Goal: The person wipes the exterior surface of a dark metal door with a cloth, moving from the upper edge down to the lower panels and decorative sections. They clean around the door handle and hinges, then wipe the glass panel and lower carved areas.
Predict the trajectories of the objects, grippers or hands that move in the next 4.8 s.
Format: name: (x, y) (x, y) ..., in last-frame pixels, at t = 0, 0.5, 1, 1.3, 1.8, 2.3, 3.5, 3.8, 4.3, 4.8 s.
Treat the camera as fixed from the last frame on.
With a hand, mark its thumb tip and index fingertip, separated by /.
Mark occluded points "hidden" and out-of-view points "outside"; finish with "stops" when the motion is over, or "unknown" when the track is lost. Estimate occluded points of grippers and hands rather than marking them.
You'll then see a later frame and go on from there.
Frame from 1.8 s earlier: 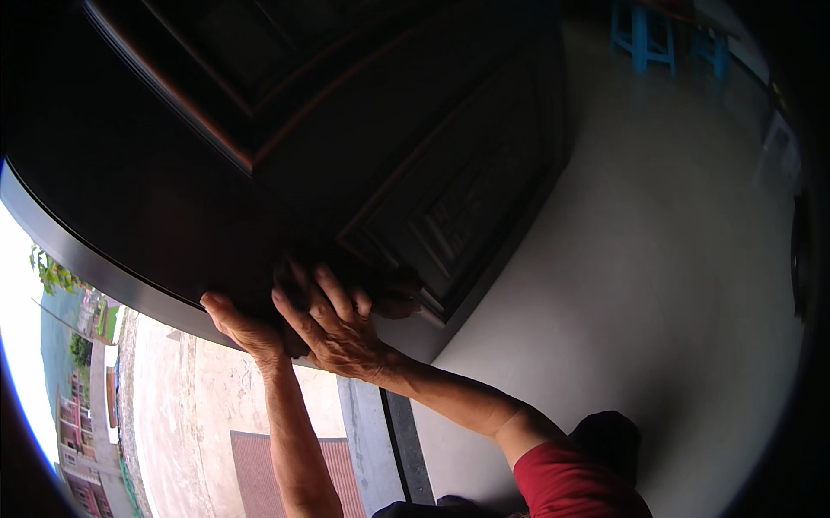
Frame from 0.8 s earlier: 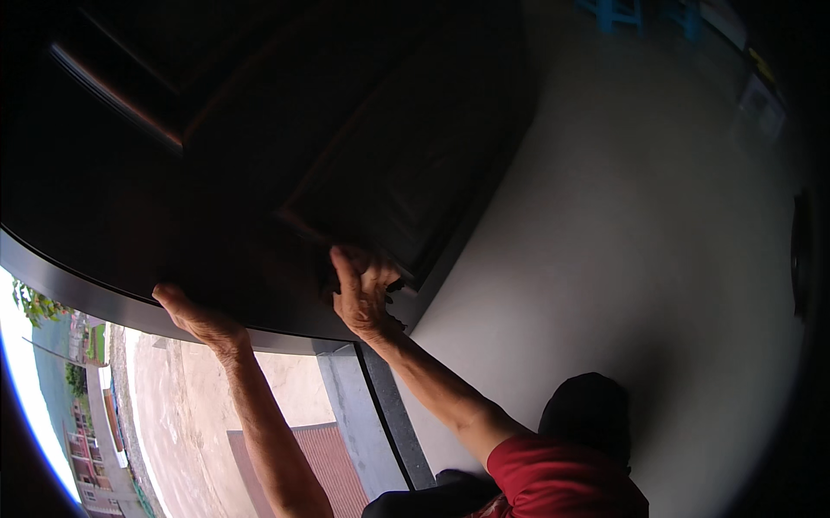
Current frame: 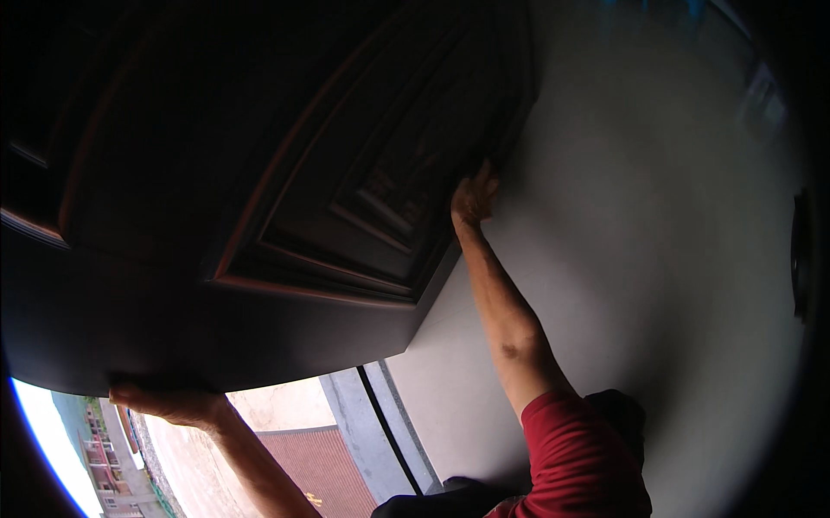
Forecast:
brown cleaning cloth: (477, 179) (429, 266) (361, 324) (401, 314) (478, 205) (348, 193) (396, 76) (445, 18) (328, 173) (466, 91)
dark metal door with glass panel: (207, 155) (194, 167) (205, 144) (193, 149) (210, 107) (221, 81) (228, 64) (229, 68) (235, 85) (231, 92)
left hand: (116, 398)/(107, 360) (118, 364)/(116, 325) (112, 340)/(118, 294) (111, 370)/(102, 328) (115, 378)/(103, 349) (109, 369)/(108, 337) (112, 376)/(111, 346) (111, 382)/(109, 358) (110, 372)/(110, 345) (109, 378)/(111, 354)
right hand: (465, 179)/(490, 162) (423, 260)/(440, 255) (343, 344)/(367, 310) (390, 319)/(393, 315) (460, 209)/(472, 191) (342, 239)/(309, 188) (404, 93)/(417, 34) (449, 12)/outside (309, 240)/(275, 200) (467, 92)/(484, 74)

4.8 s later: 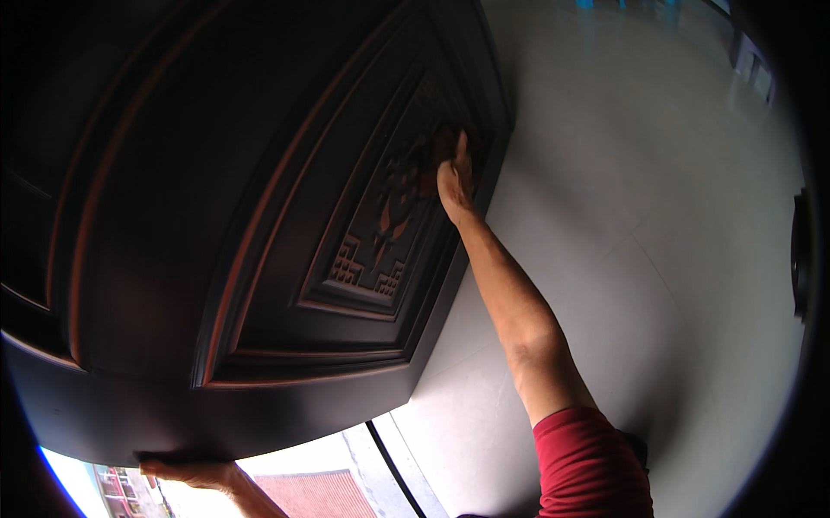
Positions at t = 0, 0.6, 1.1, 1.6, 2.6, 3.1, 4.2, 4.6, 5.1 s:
brown cleaning cloth: (446, 153) (384, 225) (113, 257) (45, 196) hidden hidden hidden hidden outside
dark metal door with glass panel: (207, 194) (189, 209) (150, 103) (53, 151) (74, 94) (132, 111) (179, 93) (171, 96) (160, 111)
left hand: (142, 467)/(138, 440) (149, 457)/(148, 420) (151, 448)/(162, 397) (134, 458)/(134, 403) (153, 427)/(134, 399) (156, 477)/(156, 436) (106, 487)/(118, 468) (98, 480)/(111, 453) unknown
right hand: (446, 155)/(463, 129) (384, 253)/(393, 202) (149, 238)/(100, 222) unknown

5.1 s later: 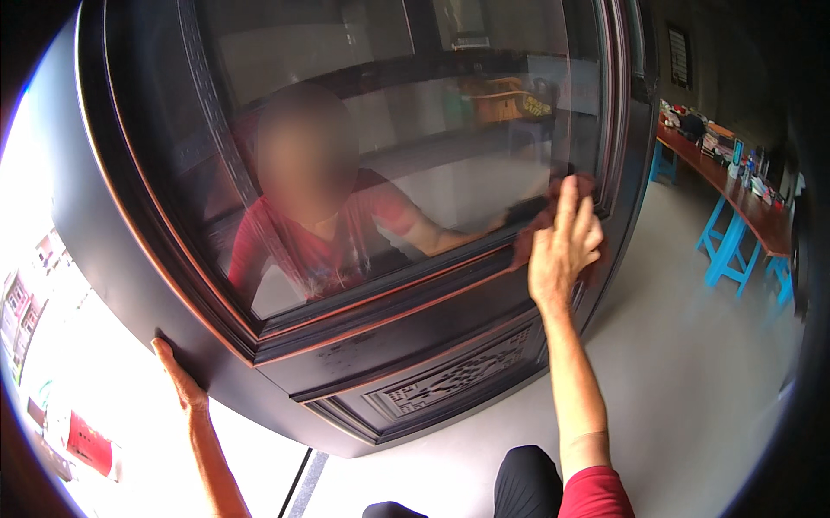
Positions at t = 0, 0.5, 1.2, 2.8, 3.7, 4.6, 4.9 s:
brown cleaning cloth: (555, 214) (274, 298) (420, 188) (383, 275) (234, 356) (465, 304) (487, 273)
dark metal door with glass panel: (370, 201) (363, 206) (341, 230) (370, 213) (283, 261) (368, 226) (387, 193)
left hand: (154, 339)/(166, 323) (157, 333)/(173, 314) (152, 325)/(185, 314) (157, 324)/(160, 311) (147, 351)/(181, 313) (344, 384)/(304, 376) (390, 376)/(375, 360)
right hand: (547, 227)/(569, 180) (253, 329)/(216, 291) (401, 203)/(352, 158) (389, 297)/(368, 265) (232, 379)/(192, 372) (462, 310)/(466, 284) (488, 281)/(494, 254)

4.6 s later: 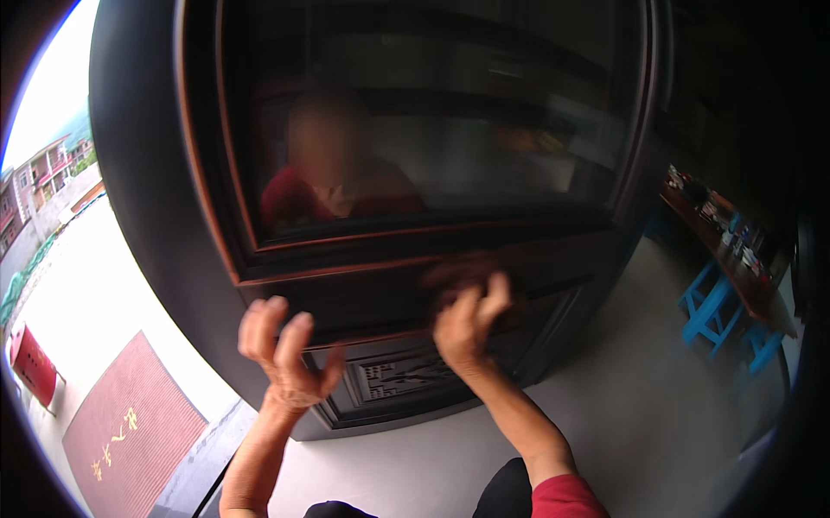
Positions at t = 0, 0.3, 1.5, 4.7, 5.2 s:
brown cleaning cloth: (467, 285) (497, 256) (581, 267) (684, 364) (639, 396)
dark metal door with glass panel: (402, 175) (419, 158) (434, 181) (385, 226) (385, 226)
left hand: (331, 340)/(296, 315) (374, 348)/(369, 322) (385, 349)/(386, 325) unknown
right hand: (462, 292)/(473, 264) (494, 266)/(508, 237) (576, 277)/(591, 263) (588, 398)/(599, 343) (600, 396)/(606, 327)

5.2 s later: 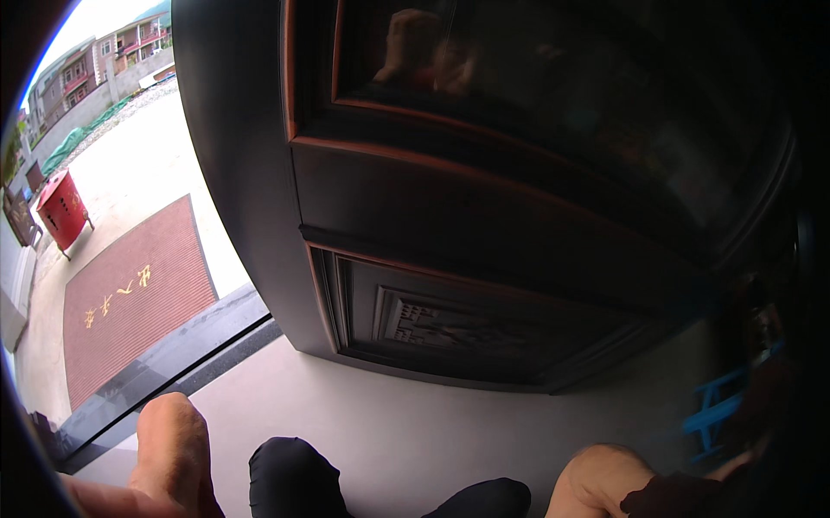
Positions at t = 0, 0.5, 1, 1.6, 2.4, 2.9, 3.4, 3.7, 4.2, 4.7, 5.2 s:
brown cleaning cloth: (700, 479) (491, 290) (535, 260) (615, 191) (719, 241) (727, 211) (626, 221) (712, 235) (526, 239) (657, 297) (563, 286)
dark metal door with glass panel: (486, 149) (486, 149) (486, 149) (596, 154) (607, 162) (580, 153) (583, 144) (571, 153) (523, 149) (517, 178) (540, 174)
right hand: (668, 462)/(707, 379) (512, 324)/(559, 272) (520, 266)/(549, 241) (595, 191)/(627, 167) (721, 234)/(735, 229) (720, 218)/(736, 201) (622, 241)/(638, 217) (715, 250)/(729, 234) (529, 246)/(541, 220) (641, 297)/(651, 294) (563, 294)/(574, 275)

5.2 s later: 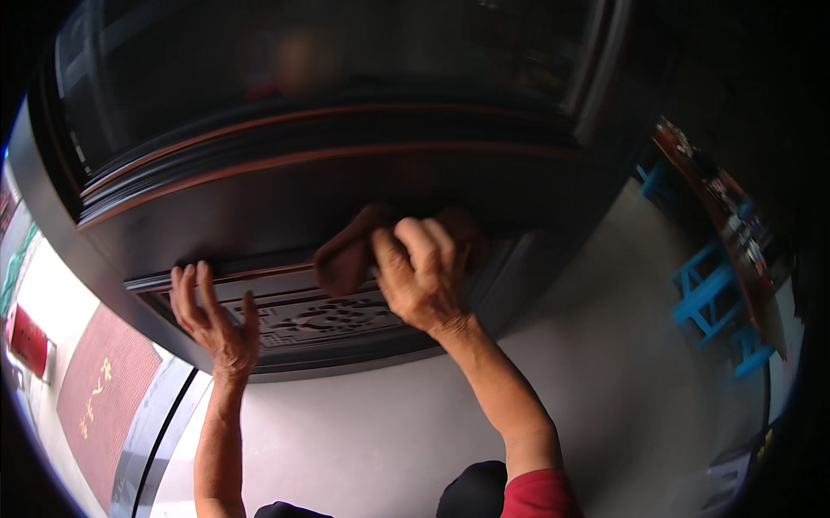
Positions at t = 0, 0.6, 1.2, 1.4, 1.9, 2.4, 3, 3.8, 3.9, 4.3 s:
brown cleaning cloth: (376, 246) (619, 115) (513, 298) (530, 233) (521, 199) (381, 194) (345, 230) (497, 307) (495, 311) (498, 294)
dark metal door with glass panel: (337, 136) (376, 145) (395, 147) (378, 136) (350, 117) (356, 123) (368, 127) (372, 144) (372, 145) (374, 153)
left hand: (239, 292)/(202, 264) (229, 287)/(190, 266) (223, 287)/(189, 265) (226, 290)/(194, 267) stops
right hand: (386, 253)/(380, 228) (604, 122)/(631, 103) (505, 283)/(511, 282) (491, 228)/(509, 216) (481, 197)/(558, 178) (383, 191)/(394, 147) (322, 246)/(336, 237) (499, 288)/(509, 289) (496, 292)/(505, 292) (484, 278)/(500, 262)

